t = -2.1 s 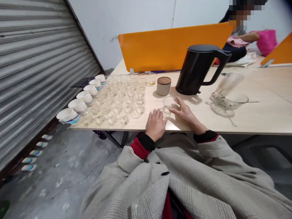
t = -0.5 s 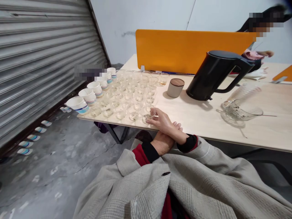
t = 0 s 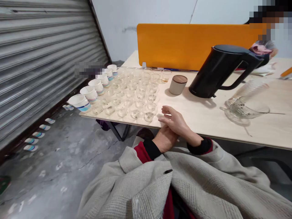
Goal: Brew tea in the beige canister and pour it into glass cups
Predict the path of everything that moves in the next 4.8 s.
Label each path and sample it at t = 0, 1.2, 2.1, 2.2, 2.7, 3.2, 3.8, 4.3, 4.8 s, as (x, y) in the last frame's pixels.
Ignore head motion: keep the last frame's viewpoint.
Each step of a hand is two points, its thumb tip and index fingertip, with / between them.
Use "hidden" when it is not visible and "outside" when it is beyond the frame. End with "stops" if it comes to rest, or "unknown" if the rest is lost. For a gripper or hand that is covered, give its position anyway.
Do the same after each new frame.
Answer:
stack of clear plastic cups: (247, 92) (247, 92) (247, 92) (247, 92) (247, 90) (246, 89) (245, 90) (268, 77) outside
right hand: (158, 118)/(161, 108) (194, 120)/(199, 110) (261, 86)/(278, 77) (254, 85)/(268, 79) (238, 91)/(249, 92) (244, 93)/(247, 92) (240, 95)/(245, 91) (262, 79)/(265, 79) outside

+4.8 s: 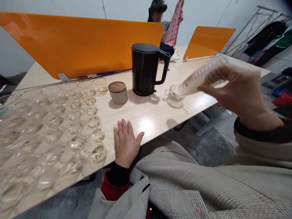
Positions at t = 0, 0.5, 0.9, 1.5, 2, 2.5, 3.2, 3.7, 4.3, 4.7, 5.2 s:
stack of clear plastic cups: (203, 75) (182, 105) (180, 104) (181, 103) (182, 106) stops
clear plastic cup: hidden hidden hidden (185, 95) (160, 108) (136, 116) (130, 122) (129, 116) stops
beige canister: (119, 95) (119, 95) (119, 95) (119, 95) (119, 95) (119, 95) (119, 95) (119, 95) (120, 95) (139, 89) (140, 134)
round wooden lid: (117, 87) (117, 87) (117, 87) (117, 87) (117, 87) (117, 87) (117, 87) (117, 87) (117, 87) (146, 77) (145, 127)
left hand: (141, 132)/(128, 122) (141, 132)/(128, 122) (142, 132)/(129, 122) (141, 132)/(129, 122) (140, 131)/(128, 121) (138, 131)/(128, 121) (137, 132)/(127, 122) (138, 131)/(127, 122) (139, 131)/(128, 122) (132, 131)/(128, 124) (143, 141)/(134, 128)
right hand: (199, 83)/(208, 83) (184, 107)/(187, 108) (184, 105)/(185, 102) (187, 100)/(187, 102) (172, 108)/(170, 110) (143, 116)/(141, 119) (136, 119)/(130, 114) (133, 96)/(132, 88) (114, 94)/(115, 82) (138, 90)/(138, 65) (141, 140)/(137, 116)

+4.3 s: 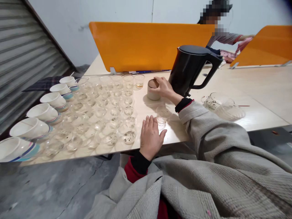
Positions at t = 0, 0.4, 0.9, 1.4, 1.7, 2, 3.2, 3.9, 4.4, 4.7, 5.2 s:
beige canister: (154, 92) (183, 87) (169, 132) (167, 131) (165, 128) (164, 124) (164, 122) (165, 123) (165, 124) (167, 125) (168, 126)
round wooden lid: (154, 83) (195, 76) (177, 126) (172, 126) (169, 122) (169, 118) (184, 116) (188, 117) stops
long golden spoon: (236, 106) (236, 106) (236, 106) (236, 106) (236, 106) (236, 106) (236, 106) (232, 106) (249, 99) (228, 106) (187, 120)
left hand: (165, 129)/(156, 118) (160, 127)/(156, 119) (170, 140)/(164, 125) (175, 139)/(162, 122) (172, 135)/(161, 118) (170, 131)/(160, 116) (170, 131)/(159, 117) (171, 132)/(158, 118) (173, 134)/(158, 117) (174, 134)/(159, 117) (175, 135)/(159, 118)
right hand: (149, 89)/(152, 79) (181, 88)/(189, 64) (170, 137)/(172, 113) (165, 140)/(168, 115) (163, 131)/(164, 112) (163, 127)/(163, 109) (180, 120)/(184, 111) (236, 105)/(240, 104) (262, 103)/(258, 101) unknown

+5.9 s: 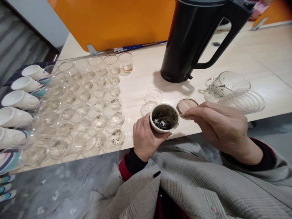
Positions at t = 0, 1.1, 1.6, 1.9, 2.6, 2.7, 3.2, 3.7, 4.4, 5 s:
beige canister: (164, 120) (163, 120) (163, 119) (162, 119) (160, 119) (161, 120) (161, 119) (162, 118) (163, 118) (163, 114)
long golden spoon: (182, 115) (187, 97) (166, 98) (232, 67) (241, 82) (241, 84) (250, 88) stops
black electric kettle: (192, 38) (192, 38) (192, 38) (192, 38) (192, 38) (192, 38) (192, 38) (188, 43) (192, 36) hidden
left hand: (172, 131)/(152, 113) (172, 130)/(152, 113) (171, 130)/(151, 113) (170, 129)/(151, 113) (168, 128)/(149, 112) (169, 129)/(149, 112) (168, 128)/(149, 112) (168, 127)/(150, 113) (169, 128)/(151, 113) (166, 126)/(151, 111)
right hand: (189, 116)/(185, 117) (217, 86)/(210, 90) (186, 96)/(179, 98) (287, 73)/(277, 68) (264, 76)/(259, 77) (260, 79)/(255, 80) outside (220, 25)/(229, 24) (223, 3)/(238, 5) unknown

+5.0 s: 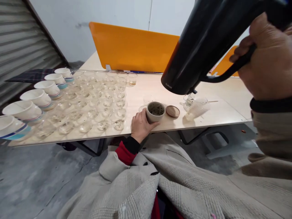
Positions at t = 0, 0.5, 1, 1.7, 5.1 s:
black electric kettle: (210, 40) (207, 86) (205, 129) (202, 127) (166, 74)
left hand: (157, 122)/(147, 110) (165, 137)/(158, 121) (196, 146)/(188, 124) (193, 139)/(191, 123) (146, 124)/(148, 121)

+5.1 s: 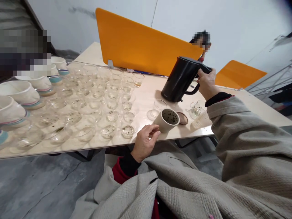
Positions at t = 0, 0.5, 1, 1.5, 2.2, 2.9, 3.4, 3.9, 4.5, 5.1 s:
black electric kettle: (181, 80) (184, 81) (188, 79) stops
left hand: (159, 132)/(160, 129) (160, 131)/(158, 123) (160, 130)/(156, 120) (163, 131)/(156, 117) (166, 133)/(158, 114) (167, 132)/(158, 115) (167, 134)/(159, 117) (170, 133)/(161, 116) (169, 134)/(162, 116) (167, 133)/(160, 116)
right hand: (199, 69)/(206, 70) (199, 78)/(204, 74) (241, 83)/(255, 73) (228, 113)/(231, 114) (216, 112)/(216, 111) (222, 113)/(225, 111) unknown

